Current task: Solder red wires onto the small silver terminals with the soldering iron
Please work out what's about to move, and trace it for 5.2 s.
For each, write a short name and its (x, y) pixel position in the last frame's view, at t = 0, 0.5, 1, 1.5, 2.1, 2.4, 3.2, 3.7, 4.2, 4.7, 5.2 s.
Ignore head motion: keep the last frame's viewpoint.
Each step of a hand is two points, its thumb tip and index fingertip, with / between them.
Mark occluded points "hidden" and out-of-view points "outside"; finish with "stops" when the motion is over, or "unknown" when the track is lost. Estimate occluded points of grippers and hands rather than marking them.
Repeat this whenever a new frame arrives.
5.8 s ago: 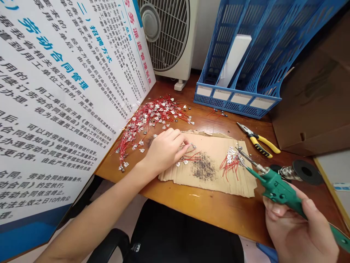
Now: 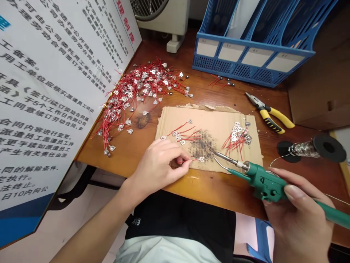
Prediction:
green soldering iron: (273, 186) (290, 182) (298, 186) (299, 183) (310, 178) (313, 180) (307, 178) (307, 178) (309, 179) (310, 179) (307, 178)
red wire with silver terminal: (197, 159) (197, 159) (197, 158) (197, 158) (217, 144) hidden hidden hidden hidden hidden hidden
red wire with silver terminal: hidden hidden hidden hidden hidden hidden (178, 133) (190, 154) (189, 157) (189, 161) (194, 158)
left hand: (187, 159)/(186, 164) (185, 159)/(186, 164) (185, 158)/(185, 162) (188, 158)/(186, 161) (209, 147)/(209, 148) (233, 154)/(220, 142) (180, 122)/(179, 126) (188, 136)/(190, 130) (184, 141)/(190, 136) (178, 152)/(184, 149) (176, 159)/(181, 154)
right hand: (277, 180)/(273, 171) (299, 180)/(282, 166) (305, 184)/(285, 167) (312, 182)/(287, 166) (342, 179)/(306, 172) (340, 179)/(310, 183) (334, 179)/(304, 174) (333, 176)/(304, 174) (339, 179)/(306, 174) (344, 180)/(301, 174) (339, 179)/(300, 172)

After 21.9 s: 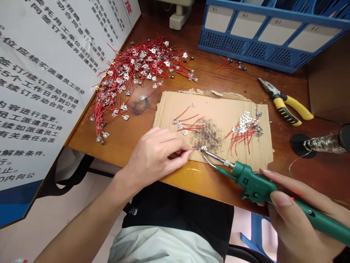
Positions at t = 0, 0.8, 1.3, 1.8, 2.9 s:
green soldering iron: (268, 192) hidden hidden (276, 192) (268, 163)
left hand: (187, 147)/(184, 154) (187, 148)/(179, 157) (188, 148)/(181, 156) (187, 147)/(181, 156) (349, 158)/(321, 182)

